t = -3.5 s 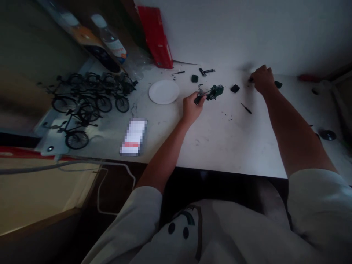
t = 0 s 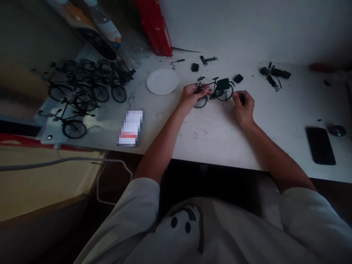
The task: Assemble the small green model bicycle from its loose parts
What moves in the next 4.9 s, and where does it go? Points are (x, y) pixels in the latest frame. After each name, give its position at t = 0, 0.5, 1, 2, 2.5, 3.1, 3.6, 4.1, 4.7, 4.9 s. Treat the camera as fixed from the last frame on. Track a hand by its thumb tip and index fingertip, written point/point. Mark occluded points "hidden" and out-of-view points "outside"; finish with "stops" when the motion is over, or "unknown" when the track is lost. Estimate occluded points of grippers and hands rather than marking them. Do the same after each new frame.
green model bicycle: (215, 90) (214, 90) (214, 91) (215, 89) (215, 90) (208, 85) stops
tiny thin bicycle part: hidden hidden hidden hidden hidden (238, 89) (232, 92) (230, 94) (230, 98) (235, 93)
left hand: (208, 88)/(209, 86) (207, 87)/(209, 86) (207, 86)/(208, 86) (208, 88)/(206, 85) (206, 87)/(203, 84) (203, 85)/(198, 83) (204, 88)/(194, 77) (222, 96)/(220, 93) (221, 96)/(218, 99) (222, 98)/(221, 101)

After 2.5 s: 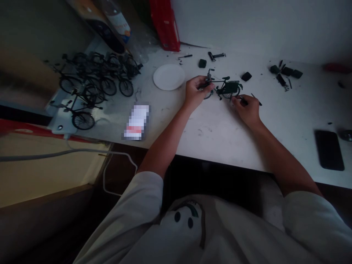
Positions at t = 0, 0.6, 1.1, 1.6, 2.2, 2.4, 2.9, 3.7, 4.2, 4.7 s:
green model bicycle: (222, 87) (215, 83) (216, 83) (215, 84) (215, 84) (215, 84) (215, 84) (216, 85) (223, 88) (221, 88)
small black screwdriver: (253, 99) (255, 98) (250, 99) (253, 98) (257, 98) (250, 97) (249, 98) (255, 99) (240, 102) (241, 99)
tiny thin bicycle part: hidden (246, 88) (240, 90) (238, 93) (238, 96) (243, 91) (241, 91) stops
left hand: (214, 84)/(211, 81) (210, 82)/(205, 80) (211, 85)/(202, 74) (229, 94)/(228, 91) (230, 93)/(226, 97) (230, 96)/(228, 99) (230, 102)/(222, 106) (212, 80)/(209, 85) (212, 75)/(213, 82) (237, 106)/(227, 93)
right hand: (232, 97)/(234, 102) (247, 89)/(242, 94) (237, 92)/(238, 95) (236, 95)/(235, 98) (235, 98)/(234, 100) (241, 92)/(239, 96) (240, 93)/(240, 96) (240, 94)/(237, 95) (241, 91)/(239, 99) (241, 93)/(238, 96)

